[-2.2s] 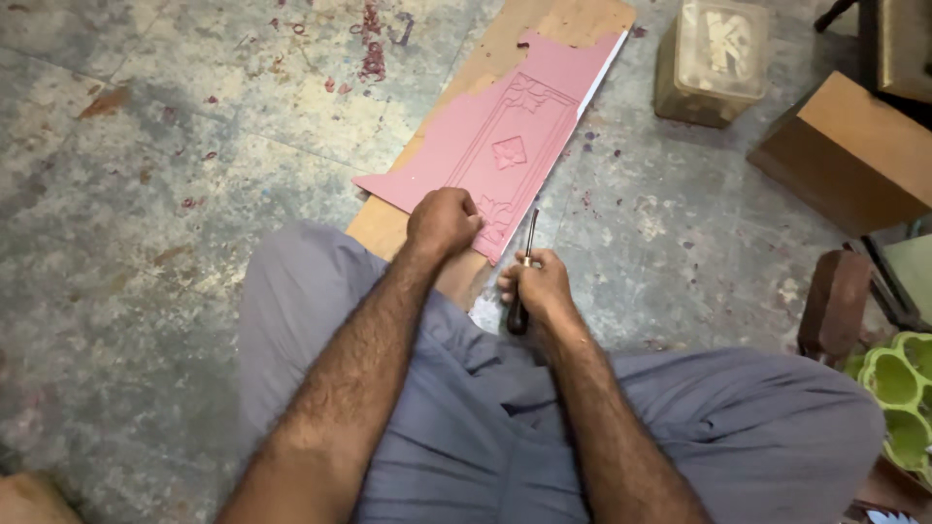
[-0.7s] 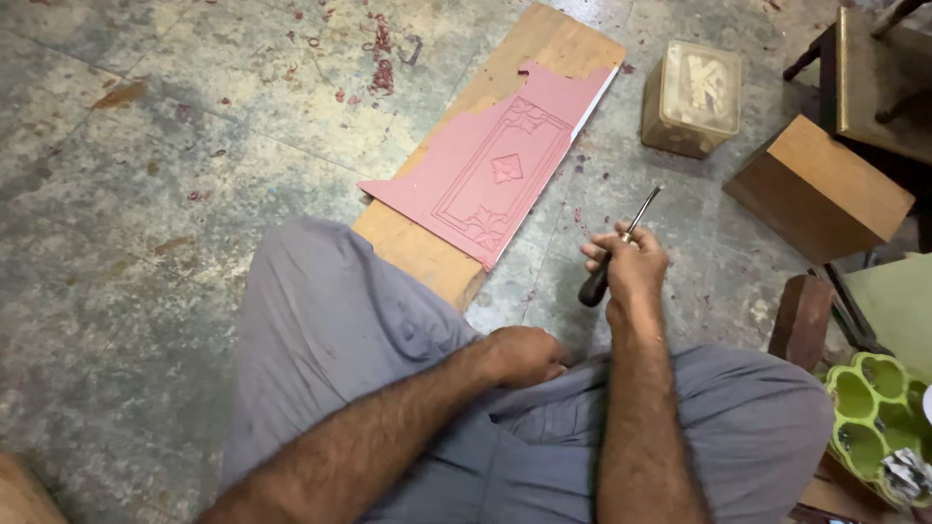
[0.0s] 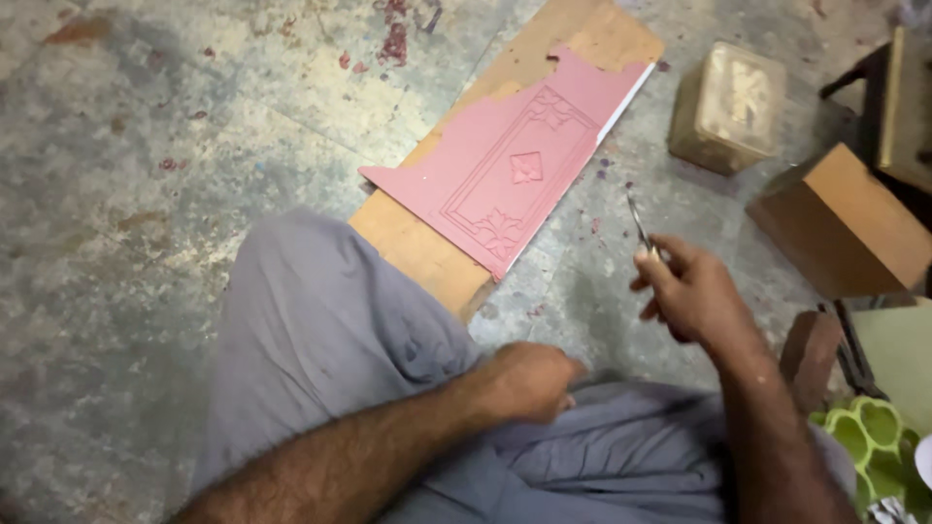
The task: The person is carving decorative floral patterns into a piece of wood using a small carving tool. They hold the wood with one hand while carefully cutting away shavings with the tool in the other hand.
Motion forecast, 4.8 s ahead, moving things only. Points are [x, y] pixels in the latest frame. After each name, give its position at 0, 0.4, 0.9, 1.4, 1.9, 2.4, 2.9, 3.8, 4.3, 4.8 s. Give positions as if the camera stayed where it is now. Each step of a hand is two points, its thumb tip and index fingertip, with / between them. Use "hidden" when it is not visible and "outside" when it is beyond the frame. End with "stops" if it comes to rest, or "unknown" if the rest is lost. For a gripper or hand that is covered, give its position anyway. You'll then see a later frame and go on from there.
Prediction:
small carving chisel with dark handle: [652, 253] [607, 278] [606, 289] [601, 304] [597, 285] [599, 273] [610, 289] [626, 317] [751, 316] [793, 268]
left hand: [570, 408]/[563, 384] [571, 397]/[560, 381] [492, 253]/[486, 254] [487, 227]/[476, 223] [497, 238]/[481, 234] [491, 245]/[473, 239] [443, 233]/[430, 232] [521, 385]/[515, 377] [477, 400]/[471, 387] [568, 362]/[546, 369]
right hand: [640, 258]/[642, 241] [588, 281]/[599, 266] [593, 296]/[598, 279] [587, 315]/[589, 295] [583, 289]/[585, 278] [587, 277]/[585, 267] [597, 295]/[601, 278] [608, 334]/[622, 296] [726, 321]/[730, 281] [786, 272]/[780, 249]

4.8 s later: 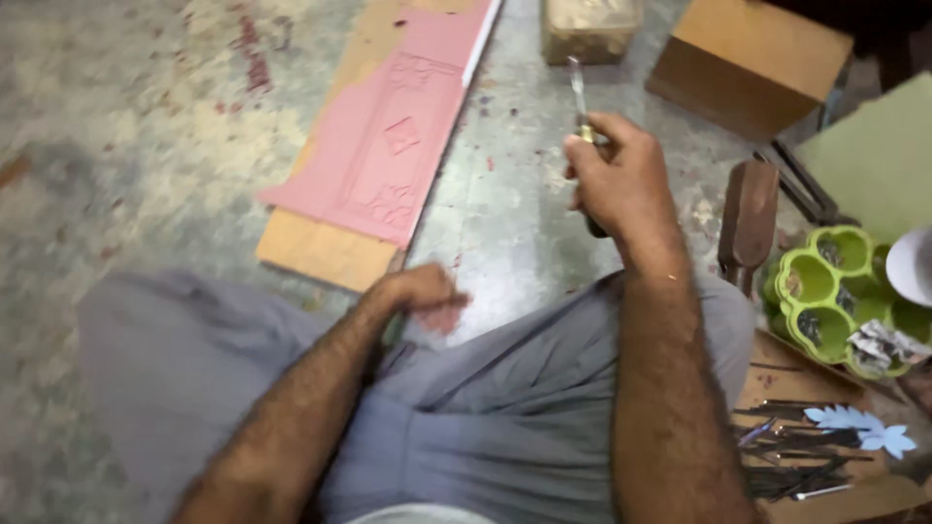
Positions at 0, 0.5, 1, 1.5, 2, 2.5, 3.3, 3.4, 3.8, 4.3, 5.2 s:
small carving chisel with dark handle: [587, 135] [548, 103] [555, 106] [521, 125] [467, 185] [426, 184] [532, 62] [552, 32] [603, 6] [540, 59] [451, 15]
pink carved panel on a wooden board: [393, 134] [393, 134] [393, 134] [393, 134] [387, 126] [382, 130] [387, 132] [384, 136] [386, 138] [383, 138] [408, 152]
translucent lidded plastic container: [590, 26] [590, 26] [590, 26] [590, 26] [590, 26] [590, 26] outside outside outside outside outside
left hand: [473, 293]/[462, 306] [502, 179]/[478, 163] [599, 232]/[591, 230] [420, 262]/[420, 255] [259, 211]/[232, 198] [255, 185]/[237, 202] [242, 161]/[196, 146] [241, 157]/[199, 143] [244, 155]/[221, 144] [247, 163]/[219, 145] [370, 228]/[354, 171]
right hand: [573, 141]/[577, 121] [548, 105]/[549, 90] [550, 105]/[544, 93] [507, 130]/[505, 116] [454, 182]/[464, 191] [398, 181]/[410, 195] [523, 73]/[536, 54] [543, 51]/[553, 22] [599, 21]/outside [525, 71]/[538, 67] [441, 19]/[455, 23]

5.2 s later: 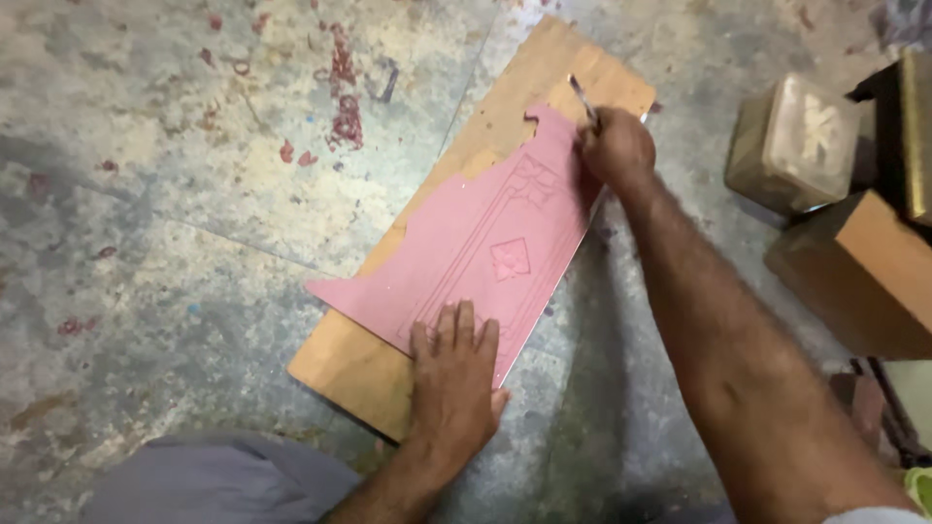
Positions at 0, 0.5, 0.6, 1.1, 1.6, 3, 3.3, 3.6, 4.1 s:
small carving chisel with dark handle: [596, 124] [599, 143] [606, 154] [634, 265] [594, 451] [552, 427] stops
pink carved panel on a wooden board: [501, 253] [501, 269] [502, 275] [506, 302] [544, 330] [518, 308] stops
left hand: [505, 395]/[491, 316] [500, 388]/[484, 335] [498, 394]/[481, 343] [496, 399]/[472, 371] [464, 436]/[450, 415] [516, 414]/[528, 433] stops
right hand: [585, 126]/[595, 131] [584, 148]/[600, 150] [595, 163]/[608, 166] [618, 268]/[631, 265] [594, 474]/[587, 450] [551, 450]/[523, 408] [548, 444]/[529, 413] stops

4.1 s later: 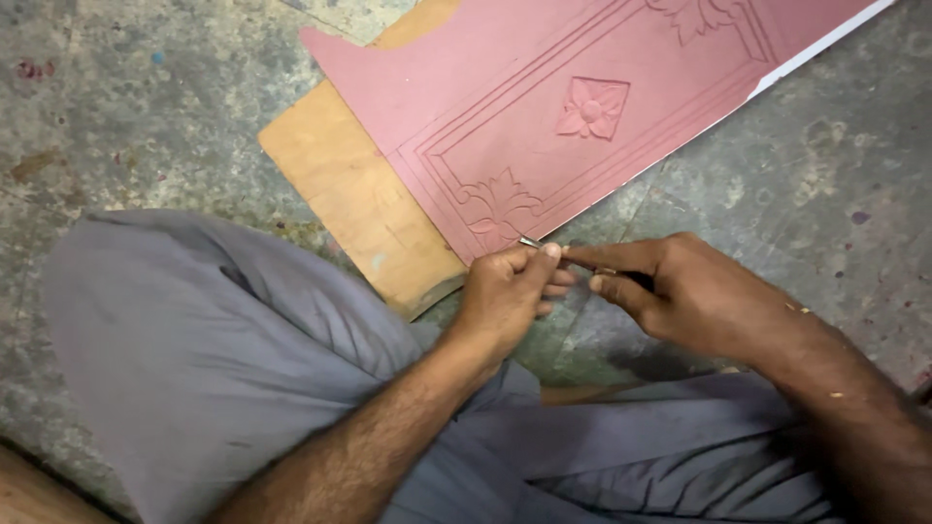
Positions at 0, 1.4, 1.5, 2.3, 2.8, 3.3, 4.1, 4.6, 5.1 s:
small carving chisel with dark handle: [601, 271] [565, 279] [561, 284] [627, 249] [618, 252] [598, 264] [602, 227] [589, 249] [556, 259]
pink carved panel on a wooden board: [585, 99] [593, 96] [591, 99] [589, 78] [582, 78] [596, 76] [593, 61] stops
left hand: [554, 248]/[569, 268] [529, 255]/[417, 158] [528, 252]/[417, 156] [469, 220]/[435, 140] [477, 205]/[424, 128] [488, 197]/[426, 138] [546, 215]/[416, 122] [528, 224]/[422, 124] [510, 212]/[414, 120]
right hand: [583, 290]/[565, 251] [574, 304]/[549, 259] [568, 309]/[545, 260] [614, 265]/[604, 218] [605, 262]/[597, 221] [580, 278]/[571, 237] [584, 252]/[556, 210] [574, 265]/[546, 226] [546, 269]/[534, 226]

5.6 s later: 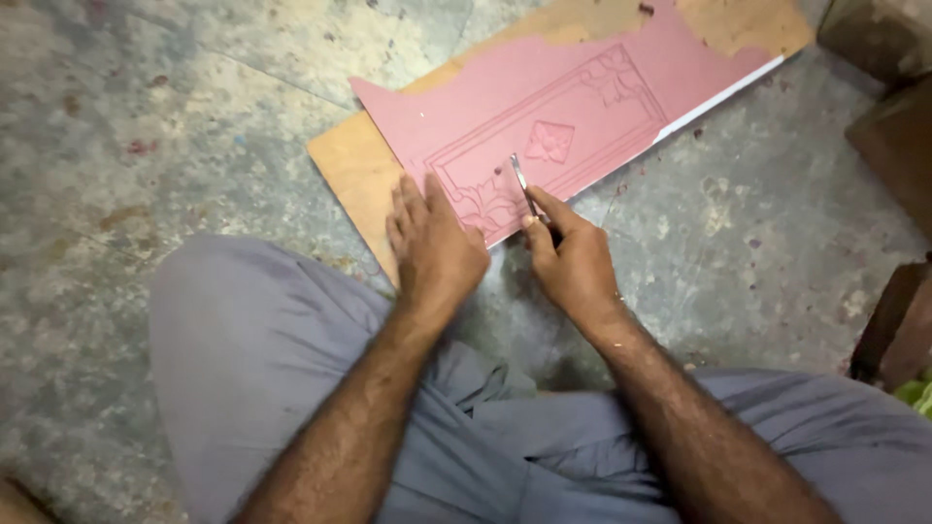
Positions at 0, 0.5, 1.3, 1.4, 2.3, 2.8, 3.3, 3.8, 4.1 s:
small carving chisel with dark handle: [536, 215] [565, 249] [586, 275] [583, 276] [569, 264] stops
left hand: [475, 233]/[424, 176] outside outside outside [445, 263]/[448, 256] [379, 181]/[393, 189] [392, 187]/[407, 199] [356, 139]/[362, 140] [414, 194]/[421, 208]
right hand: [528, 220]/[533, 187] [553, 254]/[556, 225] [572, 285]/[572, 260] [572, 282]/[572, 257] [557, 271]/[558, 249] [563, 269]/[563, 244] [567, 266]/[569, 235] [564, 266]/[566, 238] [565, 273]/[564, 243]

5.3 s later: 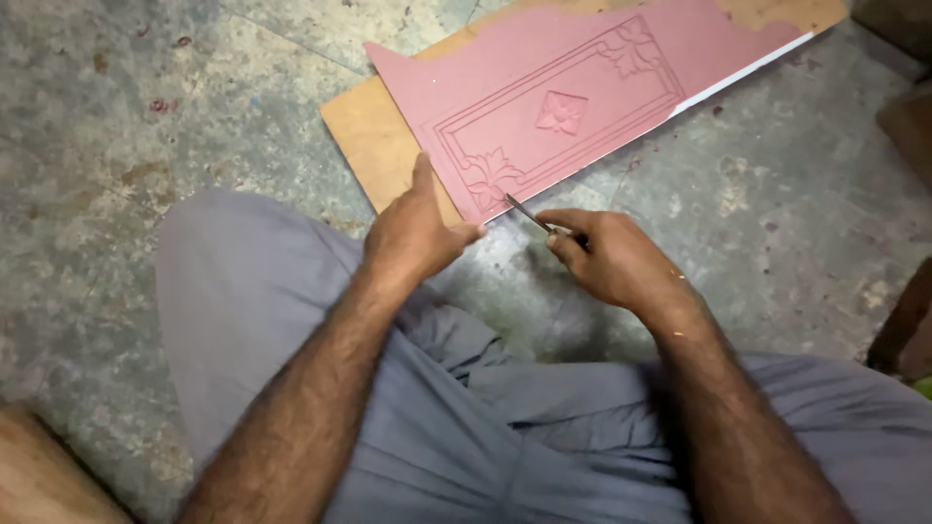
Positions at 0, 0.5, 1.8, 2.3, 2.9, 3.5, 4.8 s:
small carving chisel with dark handle: [558, 234] [549, 221] [547, 235] [519, 252] [543, 243] [559, 208] [544, 234]
left hand: [478, 233]/[413, 155] [515, 210]/[432, 138] [521, 217]/[437, 143] [507, 223]/[440, 142] [500, 239]/[442, 144] [520, 205]/[439, 139] [516, 220]/[437, 137]
right hand: [550, 240]/[543, 213] [541, 233]/[525, 212] [548, 247]/[523, 225] [519, 259]/[511, 234] [540, 245]/[533, 220] [555, 217]/[528, 200] [544, 248]/[522, 223]

